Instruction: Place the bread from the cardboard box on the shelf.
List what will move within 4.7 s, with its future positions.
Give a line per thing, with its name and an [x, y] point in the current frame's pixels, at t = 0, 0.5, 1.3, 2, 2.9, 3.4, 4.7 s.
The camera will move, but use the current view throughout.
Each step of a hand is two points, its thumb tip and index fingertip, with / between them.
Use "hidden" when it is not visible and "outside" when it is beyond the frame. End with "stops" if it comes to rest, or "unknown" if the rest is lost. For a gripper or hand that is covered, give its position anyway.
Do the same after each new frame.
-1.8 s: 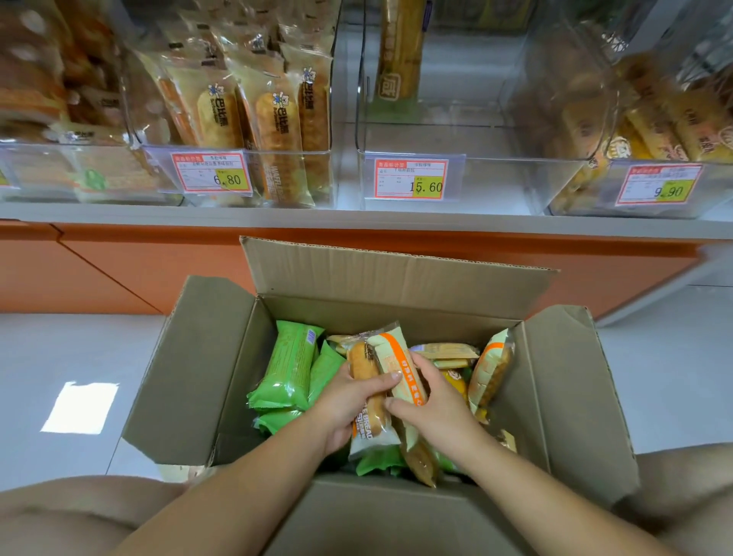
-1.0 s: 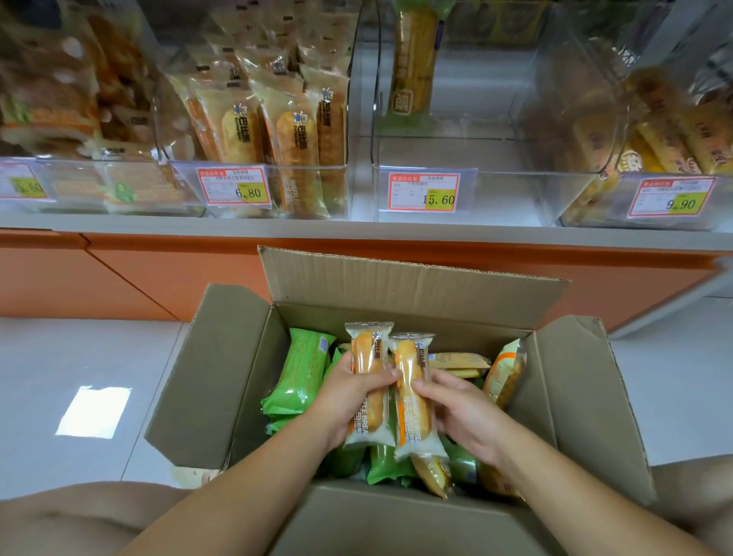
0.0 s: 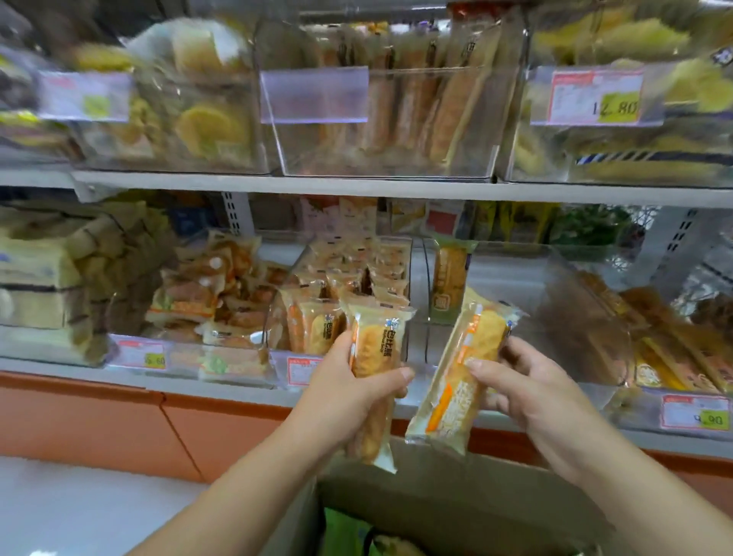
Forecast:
waffle bread in cream and orange wrapper: [376, 378] [211, 350] [245, 330] [244, 334] [430, 282] [387, 312] [387, 347]
waffle bread in cream and orange wrapper: [463, 373] [323, 286] [287, 313] [296, 328] hidden hidden [289, 327]
left hand: [413, 371]/[391, 341] [238, 333]/[222, 319] [265, 317]/[255, 293] [268, 321]/[258, 297] [380, 329]/[379, 291] [357, 332]/[358, 299] [413, 510]/[429, 483]
right hand: [470, 373]/[461, 343] [297, 291]/[335, 252] [268, 299]/[283, 246] [285, 324]/[285, 301] [448, 245]/[449, 236] [390, 281]/[399, 280] [493, 505]/[477, 496]

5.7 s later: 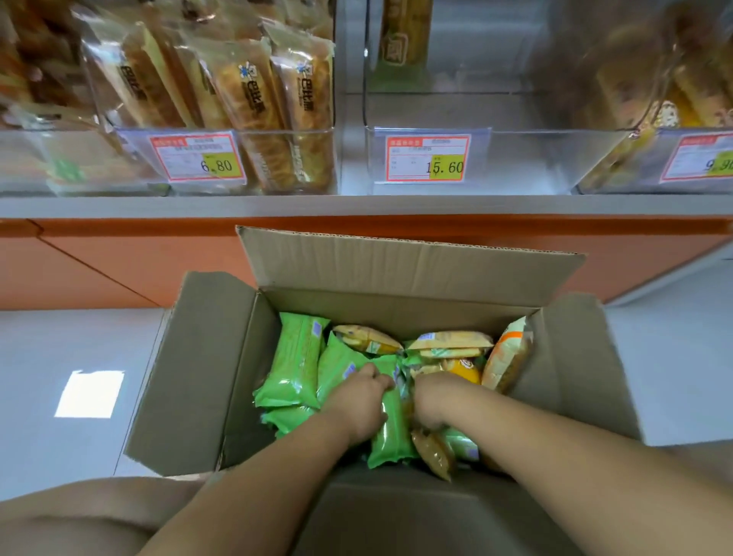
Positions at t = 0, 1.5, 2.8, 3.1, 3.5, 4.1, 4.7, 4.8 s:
yellow bread in green wrapper: hidden [445, 383] outside outside outside outside outside outside
yellow bread in green wrapper: hidden [377, 374] outside outside outside outside outside outside
left hand: [378, 408]/[392, 376] [397, 359]/[387, 339] outside outside outside outside outside outside
right hand: [424, 408]/[422, 390] [437, 372]/[414, 354] outside outside [457, 11]/outside [504, 24]/outside [489, 35]/outside [483, 17]/outside

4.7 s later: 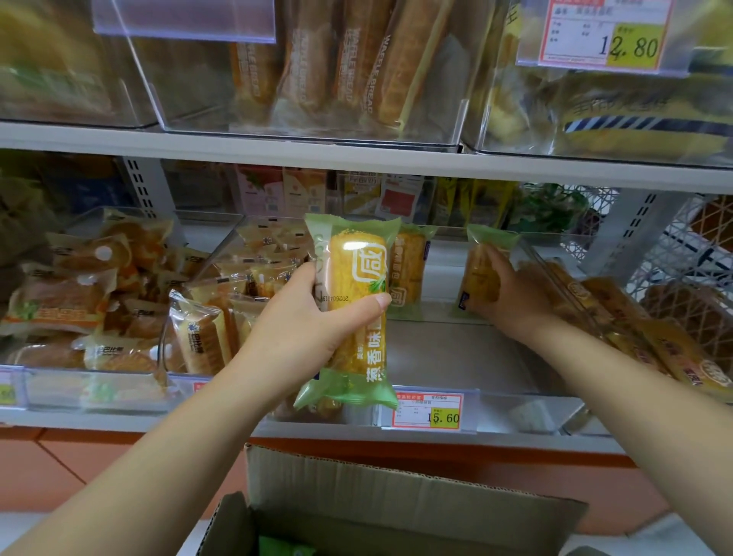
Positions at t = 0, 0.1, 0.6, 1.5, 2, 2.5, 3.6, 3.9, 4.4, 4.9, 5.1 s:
yellow bread in green wrapper: [408, 267] [408, 267] [408, 267] [408, 267] [408, 267] [403, 272] [466, 217] [432, 251] [399, 257] [407, 269] [405, 269]
yellow bread in green wrapper: [353, 312] [356, 316] [428, 344] [452, 266] [450, 270] [447, 301] [447, 301] [447, 301] [454, 329] [458, 269] [440, 275]
left hand: [386, 294]/[359, 272] [394, 298]/[366, 273] [448, 340]/[422, 290] [402, 326]/[388, 280] [397, 331]/[385, 288] [397, 332]/[383, 289] [430, 264]/[379, 226] [429, 259]/[409, 242] [393, 257]/[384, 221] [409, 263]/[410, 226] [410, 255]/[411, 225]
right hand: [466, 299]/[484, 243] [460, 296]/[471, 258] [433, 283]/[424, 282] [455, 245]/[468, 220] [444, 285]/[467, 227] [402, 271]/[399, 209] [493, 216]/[493, 199] [476, 253]/[465, 261] [417, 314]/[433, 314] [423, 278]/[455, 270] [426, 286]/[446, 282]

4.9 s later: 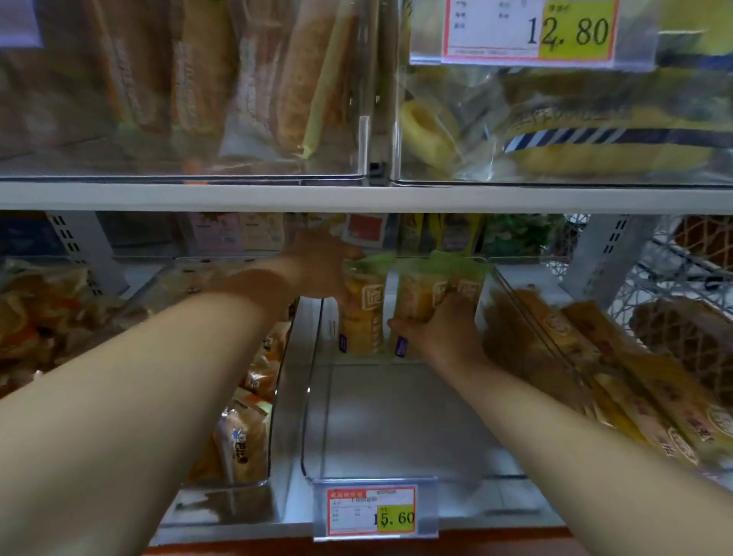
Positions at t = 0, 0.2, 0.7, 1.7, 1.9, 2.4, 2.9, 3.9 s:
yellow bread in green wrapper: [363, 307] [362, 307] [360, 305] [363, 271] stops
yellow bread in green wrapper: [417, 307] [401, 314] [409, 306] [411, 289] stops
left hand: [361, 303]/[363, 258] [365, 292]/[366, 257] [371, 284]/[371, 243] outside outside outside outside outside
right hand: [377, 321]/[419, 305] [387, 326]/[411, 317] [396, 317]/[421, 320] outside outside outside outside outside

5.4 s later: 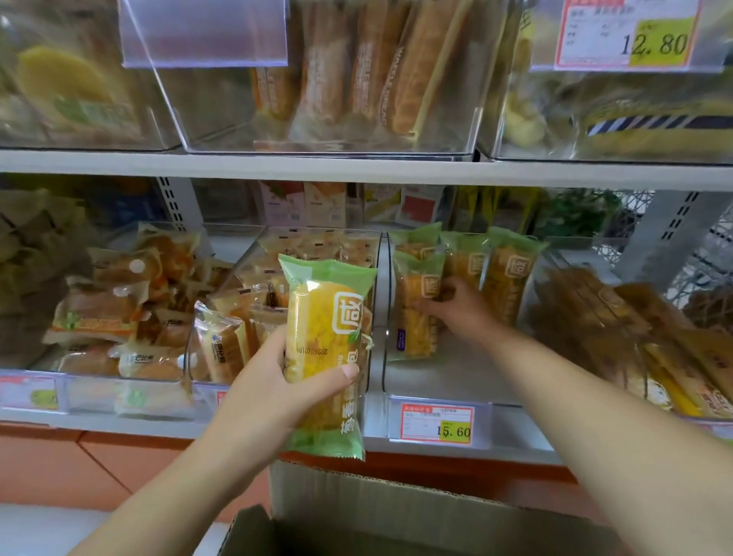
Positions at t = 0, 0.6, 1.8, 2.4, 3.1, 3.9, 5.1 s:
yellow bread in green wrapper: [326, 355] [330, 359] [461, 303] [461, 296] stops
yellow bread in green wrapper: hidden hidden hidden outside outside outside [535, 303]
yellow bread in green wrapper: outside outside outside outside outside outside [354, 351]
left hand: [355, 373]/[333, 330] [371, 362]/[338, 326] [387, 371]/[382, 327] [367, 465]/[377, 420] outside outside [394, 379]/[351, 328]
right hand: [411, 299]/[428, 281] [413, 293]/[421, 286] [453, 302]/[466, 286] [482, 339]/[484, 322] outside outside [514, 293]/[548, 267]

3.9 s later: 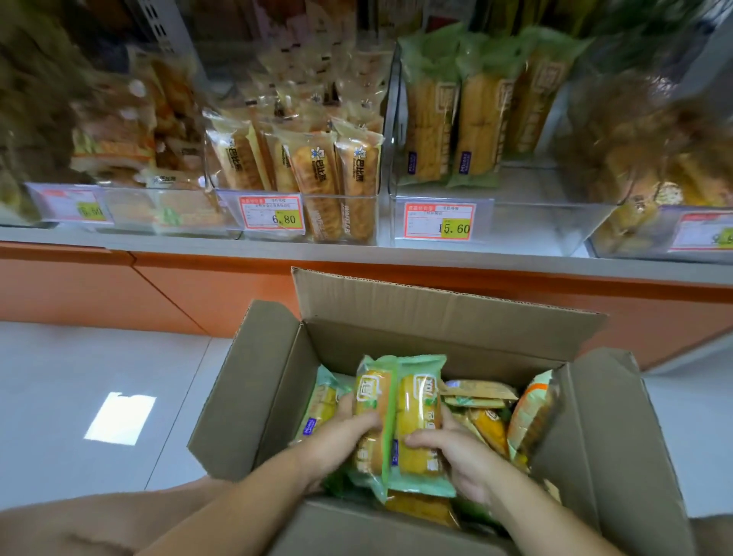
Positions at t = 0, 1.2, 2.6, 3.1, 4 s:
yellow bread in green wrapper: [418, 424] [563, 85] [540, 75] stops
yellow bread in green wrapper: [373, 424] [366, 129] [399, 155] [475, 122] [432, 147]
left hand: [390, 424]/[377, 397] [402, 141]/[360, 109] [433, 152]/[390, 104] [402, 169]/[363, 101] [377, 191]/[369, 132]
right hand: [397, 443]/[407, 403] [540, 79]/[587, 50] [426, 87]/[423, 102] [438, 118]/[459, 103] [428, 148]/[442, 142]

